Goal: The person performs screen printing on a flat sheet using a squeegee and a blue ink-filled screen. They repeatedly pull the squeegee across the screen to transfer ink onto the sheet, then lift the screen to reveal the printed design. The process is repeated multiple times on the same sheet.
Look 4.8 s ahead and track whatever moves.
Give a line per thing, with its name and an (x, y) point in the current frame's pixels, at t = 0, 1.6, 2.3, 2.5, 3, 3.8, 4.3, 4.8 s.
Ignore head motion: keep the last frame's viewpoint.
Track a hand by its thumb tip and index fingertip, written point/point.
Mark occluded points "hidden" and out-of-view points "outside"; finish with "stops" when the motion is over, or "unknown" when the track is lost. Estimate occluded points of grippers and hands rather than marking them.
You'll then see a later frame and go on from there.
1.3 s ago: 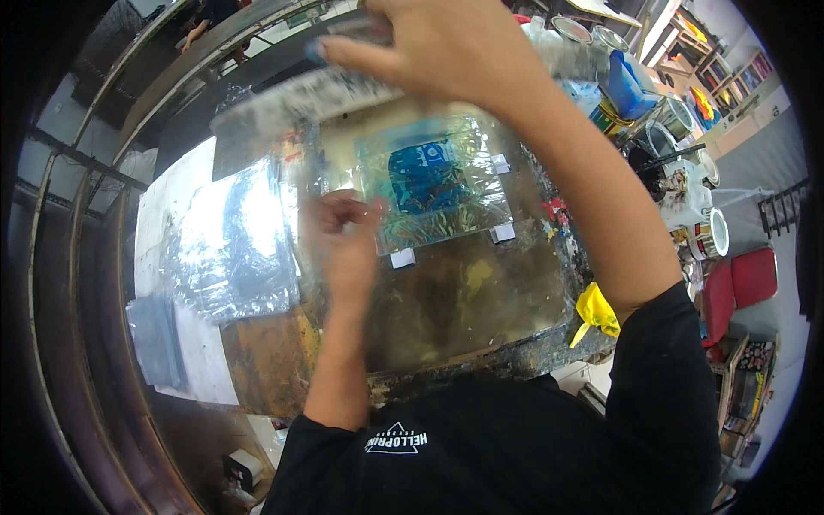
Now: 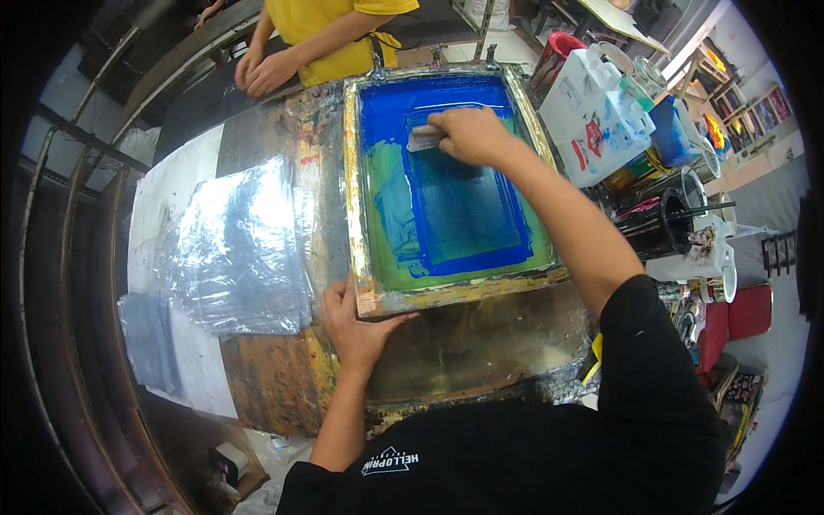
wooden printing screen with blue ink: (448, 187) (443, 85) (428, 92) (431, 86) (434, 102) (440, 103) (454, 88) (446, 86)
small squeegee: (440, 135) (434, 3) (473, 20) (474, 24) (472, 40) (472, 41) (442, 11) (447, 9)
clear plastic sheet: hidden (448, 214) (194, 286) (168, 293) (168, 293) hidden hidden hidden
clear plastic sheet: hidden hidden hidden hidden (247, 264) (358, 240) (460, 198) (461, 207)
left hand: (407, 315)/(361, 279) (365, 231)/(360, 222) (151, 247)/(154, 242) (160, 249)/(139, 246) (296, 277)/(274, 256) (454, 263)/(415, 221) (521, 307)/(498, 237) (518, 321)/(502, 257)
right hand: (444, 142)/(433, 126) (400, 20)/(483, 30) (413, 29)/(471, 9) (427, 40)/(481, 25) (425, 54)/(486, 42) (409, 58)/(473, 43) (399, 20)/(465, 32) (402, 22)/(486, 37)

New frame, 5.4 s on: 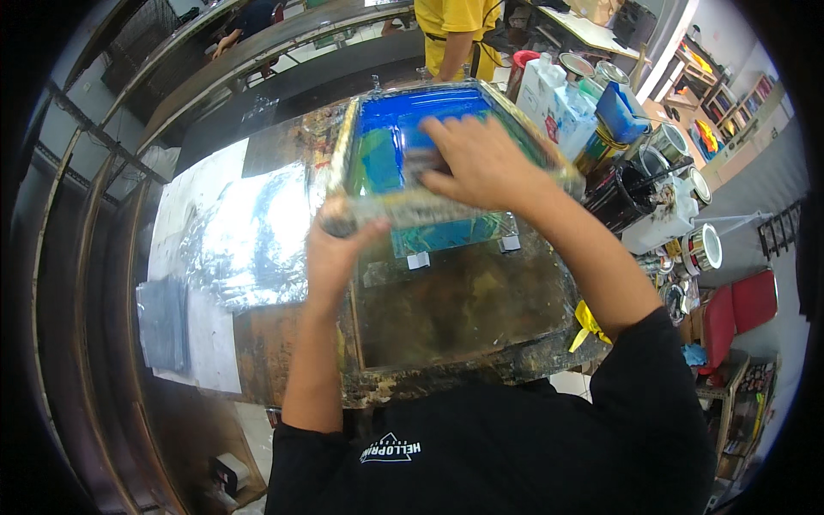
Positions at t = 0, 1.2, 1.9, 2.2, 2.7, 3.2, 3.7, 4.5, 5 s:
wooden printing screen with blue ink: (438, 152) (437, 179) (439, 171) (437, 129) (416, 82) (402, 90) (407, 97) (411, 89) (423, 90)
small squeegee: (435, 161) (425, 130) (445, 223) (424, 92) (408, 41) (422, 47) (431, 55) (412, 46) (407, 46)
clear plastic sheet: (448, 232) (448, 232) (448, 232) (448, 232) (425, 185) (259, 193) (270, 184) (270, 184) hidden
clear plastic sheet: hidden hidden hidden hidden hidden hidden (267, 244) (324, 195) (441, 190)
left hand: (380, 226)/(359, 206) (406, 292)/(350, 247) (391, 263)/(342, 231) (383, 212)/(346, 198) (365, 217)/(361, 212) (225, 227)/(211, 223) (297, 267)/(285, 250) (354, 228)/(336, 210) (505, 266)/(474, 215)
right hand: (425, 176)/(436, 139) (430, 137)/(419, 126) (437, 233)/(451, 207) (392, 114)/(430, 87) (382, 45)/(402, 53) (390, 60)/(436, 50) (397, 66)/(437, 52) (379, 54)/(434, 58) (374, 47)/(428, 53)

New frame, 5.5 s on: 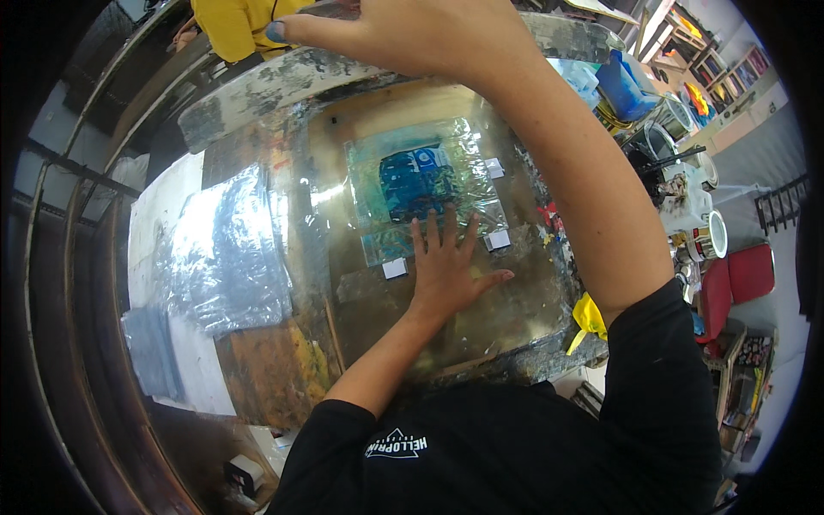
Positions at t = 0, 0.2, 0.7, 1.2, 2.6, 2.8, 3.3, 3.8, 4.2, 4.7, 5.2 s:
wooden printing screen with blue ink: (360, 71) (360, 88) (411, 166) (410, 173) (396, 115) (368, 77) (351, 71) (351, 88) (356, 86) (366, 87) (370, 79)
small squeegee: (341, 10) (348, 27) (431, 244) (406, 182) (367, 68) (348, 21) (345, 8) (374, 25) (376, 27) (352, 29) (338, 17)
clear plastic sheet: (425, 189) (424, 195) (424, 195) (424, 195) (424, 195) (426, 188) (300, 185) (154, 246) stops
clear plastic sheet: hidden hidden hidden hidden hidden hidden hidden hidden (234, 257) (337, 220) (422, 183)
left hand: (507, 275)/(470, 213) (416, 223)/(368, 192) (384, 288)/(336, 269) (386, 299)/(338, 270) (351, 219)/(303, 200) (381, 251)/(354, 236) (243, 225)/(234, 212) (261, 281)/(234, 257) (251, 276)/(247, 261) (454, 273)/(419, 202) (516, 283)/(483, 210)
right hand: (289, 23)/(382, 15) (309, 55)/(384, 34) (452, 254)/(437, 238) (416, 191)/(407, 178) (324, 100)/(387, 62) (302, 48)/(385, 31) (283, 23)/(371, 12) (326, 45)/(398, 25) (333, 46)/(388, 20) (310, 49)/(390, 36) (275, 35)/(391, 30)

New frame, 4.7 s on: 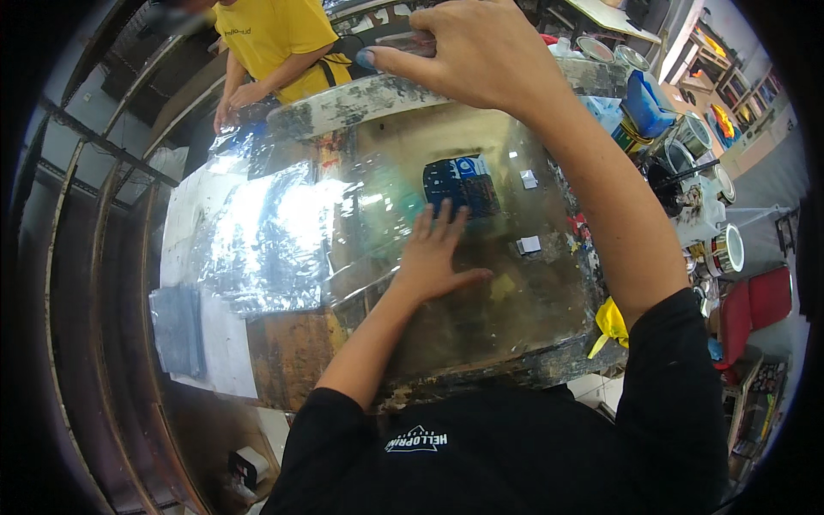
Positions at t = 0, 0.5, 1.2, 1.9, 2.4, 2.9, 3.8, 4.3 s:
wooden printing screen with blue ink: (425, 94) (430, 87) (410, 97) (451, 179) (451, 180) (454, 176) (456, 170) (448, 136)
small squeegee: (415, 44) (406, 33) (411, 43) (466, 244) (441, 147) (433, 102) (463, 228) (431, 90)
clear plastic sheet: (380, 219) (461, 190) (465, 196) stops
left hand: (487, 275)/(458, 207) (544, 287)/(516, 218) (463, 231)/(426, 196) (421, 292)/(378, 262) (420, 295)/(380, 267) (422, 298)/(362, 255) (414, 279)/(360, 246) (389, 214)/(336, 190)
right hand: (382, 57)/(445, 53) (355, 41)/(447, 48) (383, 63)/(444, 54) (479, 255)/(471, 239) (450, 155)/(442, 141) (440, 108)/(428, 94) (469, 240)/(468, 216) (397, 108)/(449, 88)

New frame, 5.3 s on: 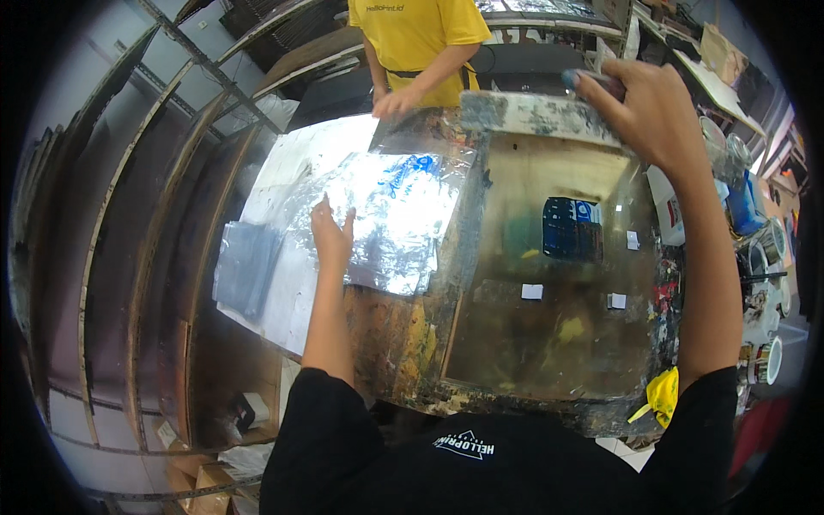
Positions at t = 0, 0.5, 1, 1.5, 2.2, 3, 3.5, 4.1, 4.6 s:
wooden printing screen with blue ink: (573, 118) (581, 129) (575, 133) (603, 133) (578, 211) (565, 220) (569, 216) (575, 210) (601, 156)
small squeegee: (605, 85) (611, 97) (597, 94) (596, 76) (569, 253) (561, 200) (563, 156) (568, 248) (593, 103)
clear plastic sheet: (393, 191) (387, 153) (387, 153) (387, 153) hidden hidden hidden hidden hidden
clear plastic sheet: hidden (382, 224) (481, 217) (572, 234) hidden hidden hidden hidden (579, 237)
left hand: (354, 213)/(334, 198) (398, 260)/(398, 242) (520, 284)/(511, 247) (596, 344)/(599, 275) (517, 291)/(484, 248) (503, 318)/(477, 270) (507, 314)/(467, 256) (504, 298)/(466, 250) (521, 242)/(483, 204)
right hand: (579, 82)/(621, 93) (581, 96)/(618, 102) (568, 91)/(612, 103) (568, 77)/(620, 106) (584, 264)/(580, 245) (566, 213)/(563, 196) (570, 163)/(560, 147) (573, 261)/(577, 243) (566, 109)/(608, 108)

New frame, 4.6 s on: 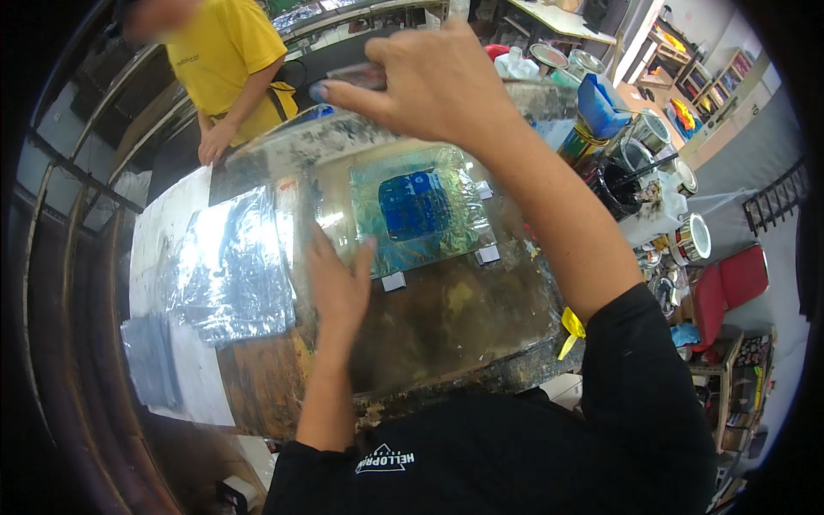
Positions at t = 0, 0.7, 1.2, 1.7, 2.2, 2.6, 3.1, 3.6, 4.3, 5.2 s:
wooden printing screen with blue ink: (393, 126) (358, 90) (363, 119) (368, 120) (372, 117) (378, 101) (377, 115) (411, 189) (405, 196) (410, 181)
small squeegee: (367, 76) (357, 33) (382, 63) (381, 63) (367, 57) (350, 43) (356, 57) (421, 258) (394, 169) (412, 238)
clear plastic sheet: (421, 210) (317, 203) (151, 207) (151, 207) (151, 207) (151, 207) hidden hidden hidden hidden
clear plastic sheet: hidden hidden hidden (238, 272) (348, 228) (419, 207) (423, 206) hidden hidden hidden
left hand: (363, 240)/(314, 218) (246, 243)/(241, 233) (262, 294)/(236, 270) (270, 306)/(263, 301) (419, 298)/(383, 245) (492, 293)/(459, 232) (404, 234)/(375, 225) (382, 301)/(335, 276) (383, 318)/(334, 281) (355, 281)/(307, 255)
right hand: (334, 97)/(392, 73) (324, 48)/(410, 61) (345, 77)/(403, 59) (353, 81)/(404, 65) (329, 78)/(400, 69) (313, 59)/(402, 62) (327, 73)/(397, 71) (437, 267)/(427, 251) (406, 178)/(398, 164) (415, 252)/(424, 219)

